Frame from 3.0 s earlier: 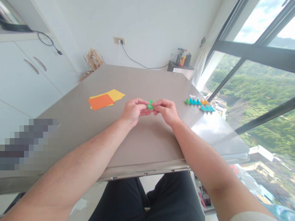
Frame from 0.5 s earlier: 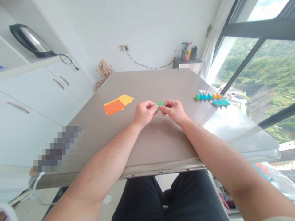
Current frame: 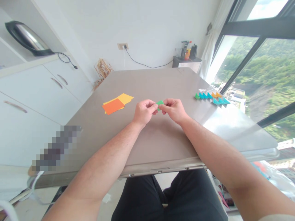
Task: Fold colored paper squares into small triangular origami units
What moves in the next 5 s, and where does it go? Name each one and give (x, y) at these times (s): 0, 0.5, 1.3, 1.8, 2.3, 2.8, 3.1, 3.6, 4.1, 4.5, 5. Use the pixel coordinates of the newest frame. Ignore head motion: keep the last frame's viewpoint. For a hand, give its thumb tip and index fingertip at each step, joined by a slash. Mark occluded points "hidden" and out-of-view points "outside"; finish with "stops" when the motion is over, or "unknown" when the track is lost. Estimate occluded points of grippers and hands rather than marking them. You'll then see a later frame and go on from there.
left hand: (159, 105)/(157, 108) (159, 105)/(157, 107) (157, 105)/(154, 109) (156, 103)/(155, 108) (155, 102)/(156, 102) (156, 105)/(156, 99) (159, 106)/(157, 106) (158, 107)/(156, 105) (158, 106)/(157, 103) stops
right hand: (159, 106)/(163, 109) (159, 106)/(163, 110) (158, 107)/(161, 110) (159, 107)/(162, 110) (159, 105)/(159, 106) (162, 106)/(162, 106) (160, 107)/(161, 107) (161, 107)/(160, 104) stops

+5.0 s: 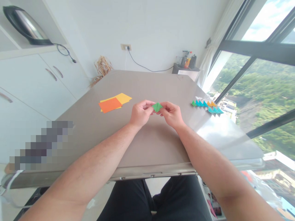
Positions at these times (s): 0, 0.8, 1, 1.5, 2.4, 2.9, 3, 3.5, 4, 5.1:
left hand: (154, 108)/(156, 105) (153, 107)/(153, 105) (152, 108)/(153, 106) (155, 105)/(153, 105) (156, 106)/(154, 105) (158, 108)/(155, 105) (159, 108)/(156, 105) (157, 108)/(156, 111) (157, 108)/(155, 111) (154, 102)/(154, 105)

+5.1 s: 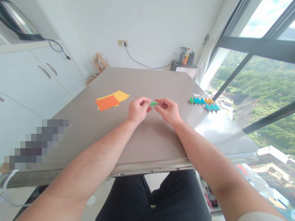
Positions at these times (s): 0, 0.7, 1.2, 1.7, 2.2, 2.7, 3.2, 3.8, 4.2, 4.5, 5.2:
left hand: (152, 99)/(152, 102) (155, 106)/(157, 102) (159, 108)/(157, 102) (157, 107)/(156, 103) (156, 108)/(155, 104) (154, 105)/(154, 104) (153, 103)/(153, 102) (154, 102)/(154, 100) (152, 103)/(153, 103) (151, 104)/(153, 103) (153, 108)/(154, 108)
right hand: (156, 107)/(155, 102) (155, 107)/(157, 108) (155, 106)/(156, 106) (157, 107)/(157, 107) (157, 108)/(158, 106) (158, 108)/(153, 107) (155, 107)/(152, 105) (153, 107)/(151, 104) (155, 106)/(151, 106) (155, 106)/(151, 106) (157, 108)/(155, 110)

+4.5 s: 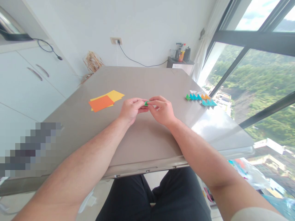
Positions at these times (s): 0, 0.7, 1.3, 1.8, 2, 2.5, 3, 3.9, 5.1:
folded green origami paper: (147, 104) hidden hidden (149, 105) (149, 106) (150, 110) (145, 104) (147, 106) (148, 105)
left hand: (146, 103)/(147, 102) (148, 106)/(149, 107) (150, 107)/(149, 108) (148, 102)/(148, 103) (149, 102)/(148, 105) (153, 105)/(148, 110) (146, 99)/(147, 102) (148, 101)/(148, 103) (149, 101)/(149, 103)
right hand: (150, 105)/(146, 105) (152, 106)/(150, 108) (153, 108)/(151, 110) (154, 106)/(150, 104) (152, 106)/(149, 106) (152, 109)/(151, 112) (149, 108)/(146, 107) (149, 108)/(145, 108) (149, 107)/(150, 109)

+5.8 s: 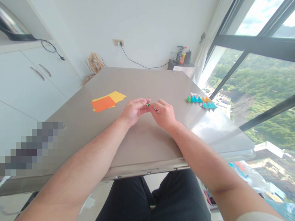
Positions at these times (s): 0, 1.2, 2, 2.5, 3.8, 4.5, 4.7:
right hand: (152, 107)/(150, 110) (151, 107)/(147, 109) (151, 107)/(148, 109) (151, 107)/(148, 108) (151, 107)/(146, 104) stops

